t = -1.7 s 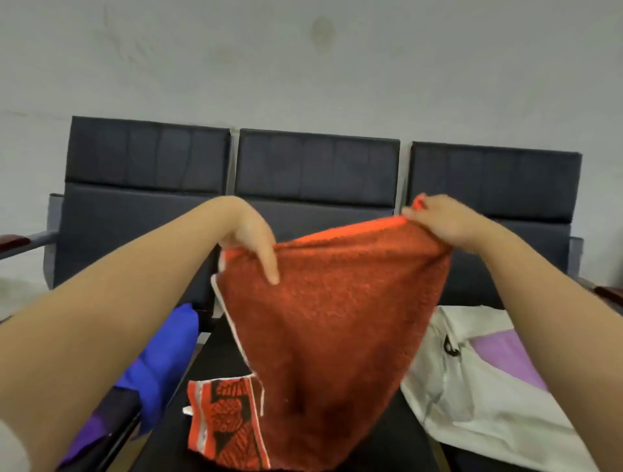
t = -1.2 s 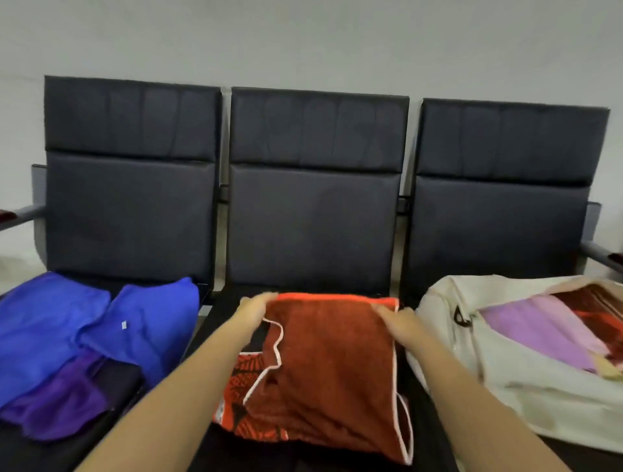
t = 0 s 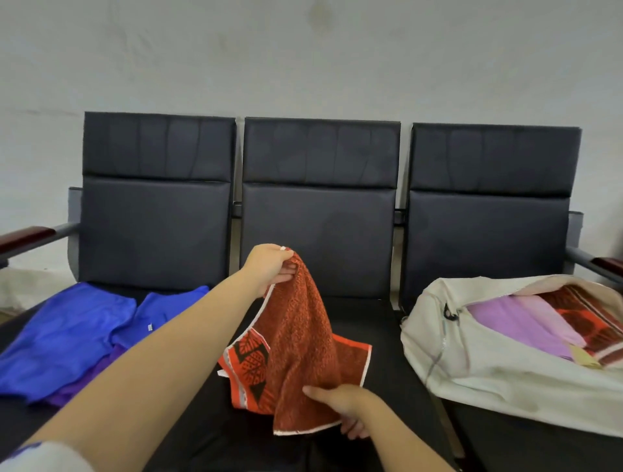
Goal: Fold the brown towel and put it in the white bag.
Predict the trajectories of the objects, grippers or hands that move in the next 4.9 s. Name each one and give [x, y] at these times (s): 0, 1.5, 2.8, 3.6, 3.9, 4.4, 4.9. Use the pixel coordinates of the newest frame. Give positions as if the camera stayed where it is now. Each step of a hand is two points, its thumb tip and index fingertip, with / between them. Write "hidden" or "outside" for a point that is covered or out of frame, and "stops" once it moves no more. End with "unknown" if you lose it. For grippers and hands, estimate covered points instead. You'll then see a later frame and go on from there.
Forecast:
brown towel with orange border: [295, 353] [331, 288] [346, 262] [326, 286] [334, 270] [386, 300] [350, 254]
left hand: [292, 252]/[293, 253] [243, 208]/[243, 201] [230, 166]/[237, 183] [330, 193]/[337, 194] [321, 219]/[343, 201] [322, 241]/[317, 232] [317, 184]/[309, 179]
right hand: [305, 386]/[334, 401] [423, 208]/[423, 194] [435, 169]/[430, 191] [337, 190]/[329, 207] [356, 189]/[350, 184] [383, 182]/[376, 179] [403, 181]/[401, 182]

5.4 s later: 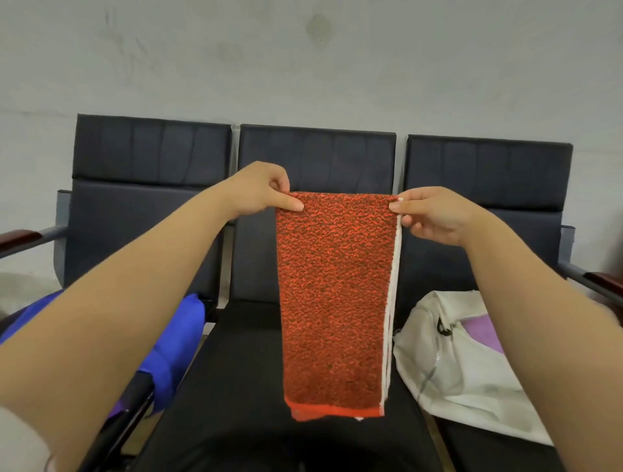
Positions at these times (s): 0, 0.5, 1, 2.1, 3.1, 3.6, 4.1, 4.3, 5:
brown towel with orange border: [337, 302] [323, 261] [312, 407] [305, 405] [310, 292] [307, 390] [313, 395] [310, 365] [303, 338]
left hand: [302, 210]/[286, 197] [290, 216]/[289, 209] outside/[281, 454] [285, 450]/[281, 445] [286, 234]/[282, 245] [279, 403]/[270, 397] [265, 377]/[267, 376] [259, 287]/[263, 302] [270, 359]/[276, 341]
right hand: [388, 208]/[389, 206] [372, 219]/[373, 217] outside/[356, 466] [338, 448]/[331, 437] [338, 267]/[342, 255] [347, 411]/[352, 399] [362, 382]/[355, 379] [363, 299]/[353, 310] [345, 366]/[346, 353]

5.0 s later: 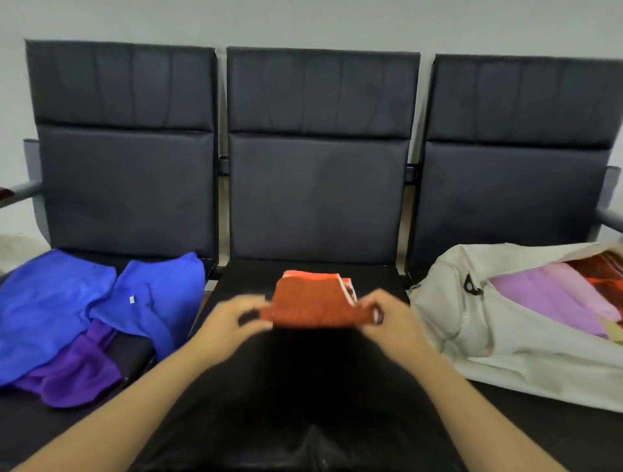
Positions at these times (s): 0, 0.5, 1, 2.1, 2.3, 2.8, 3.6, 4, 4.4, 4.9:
brown towel with orange border: [313, 301] [314, 361] [317, 364] [309, 381] [306, 378] [307, 385] [309, 373] [314, 373] [316, 379] [321, 385]
left hand: [277, 325]/[282, 306] [267, 432]/[282, 396] [283, 376]/[268, 392] [276, 348]/[271, 355] [267, 325]/[260, 335] [305, 387]/[314, 353] [281, 391]/[282, 387] [283, 369]/[281, 357] [288, 381]/[288, 365] [302, 361]/[294, 357]
right hand: [360, 329]/[362, 316] [358, 416]/[349, 398] [348, 377]/[355, 370] [368, 417]/[354, 398] [367, 418]/[353, 403] [358, 416]/[342, 394] [343, 378]/[339, 370] [342, 379]/[349, 367] [340, 380]/[340, 366] [347, 365]/[338, 359]

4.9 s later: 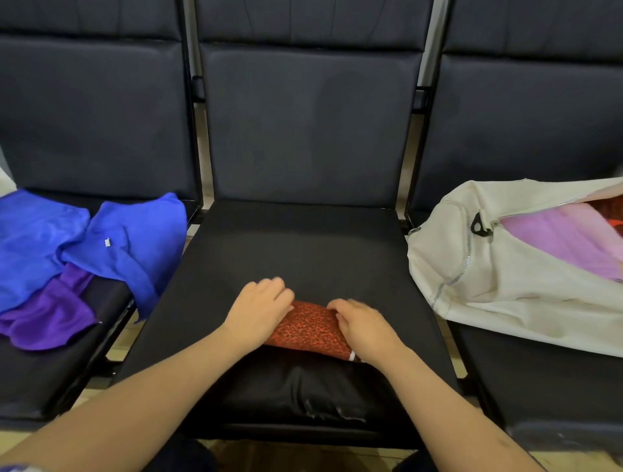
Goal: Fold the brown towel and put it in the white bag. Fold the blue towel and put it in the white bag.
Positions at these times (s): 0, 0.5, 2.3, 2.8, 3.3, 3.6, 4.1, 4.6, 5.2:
brown towel with orange border: [310, 329] [306, 324] [606, 262] [565, 220] [535, 213] [537, 215] [519, 218] hidden hidden
left hand: [290, 306]/[281, 302] [294, 302]/[281, 308] [511, 208]/[504, 203] [519, 228]/[512, 186] [525, 227]/[527, 180] [528, 234]/[525, 185] [524, 232]/[522, 185] [518, 228]/[523, 182] [530, 219]/[517, 203]
right hand: [337, 310]/[328, 304] [316, 323]/[331, 340] [615, 231]/[593, 240] [559, 201]/[547, 201] [525, 183]/[528, 182] [507, 213]/[504, 188] [486, 225]/[493, 183] [473, 228]/[469, 202] [530, 179]/[520, 196]

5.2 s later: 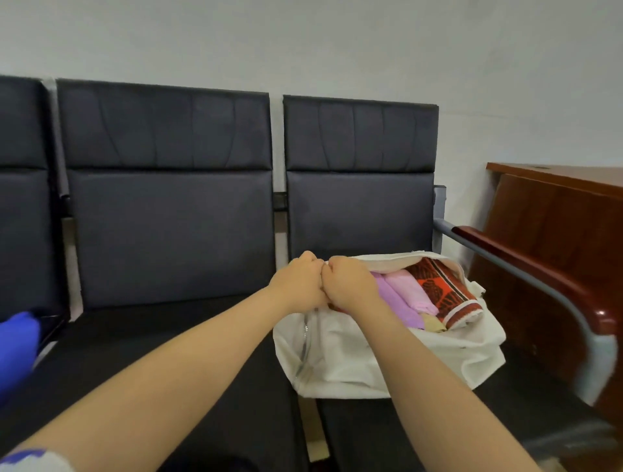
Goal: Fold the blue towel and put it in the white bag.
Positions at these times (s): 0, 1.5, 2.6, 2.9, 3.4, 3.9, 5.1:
blue towel with white tag: [16, 350] outside [97, 324] [64, 357] [108, 349] [42, 341] [96, 296]
left hand: [334, 295]/[327, 283] outside [87, 285]/[74, 290] [69, 309]/[51, 277] [33, 268]/[38, 268] [99, 249]/[114, 237] [67, 210]/[63, 213]
right hand: [329, 265]/[327, 278] [6, 349]/outside [188, 247]/[177, 248] [229, 235]/[204, 236] [232, 233]/[236, 241] [119, 241]/[113, 241] [188, 205]/[186, 209]

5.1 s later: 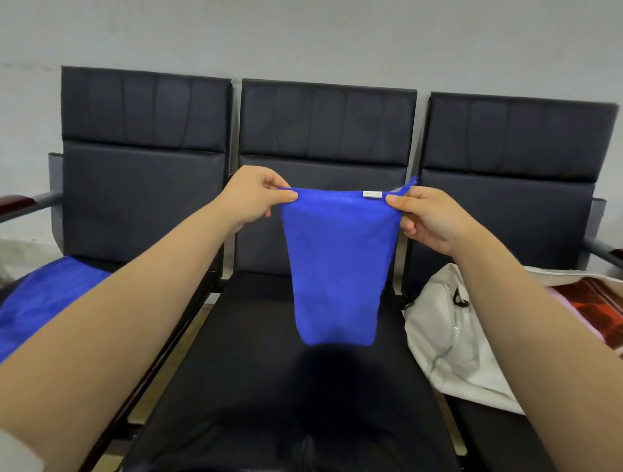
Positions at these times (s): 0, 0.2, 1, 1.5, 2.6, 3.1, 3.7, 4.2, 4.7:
blue towel with white tag: [339, 265] [332, 269] [321, 371] [322, 408] [315, 399] [313, 409] [319, 397] [324, 395] [321, 403]
left hand: [295, 192]/[291, 194] [296, 172]/[293, 179] [279, 430]/[281, 424] [279, 417]/[279, 412] [281, 415]/[288, 384] [272, 402]/[273, 412] [284, 422]/[291, 394] [295, 410]/[300, 386] [284, 394]/[300, 376]
right hand: [387, 197]/[381, 200] [385, 183]/[384, 187] [379, 438]/[377, 428] [367, 424]/[370, 422] [349, 417]/[356, 391] [358, 403]/[352, 413] [346, 425]/[335, 404] [342, 415]/[339, 400] [341, 420]/[337, 401]

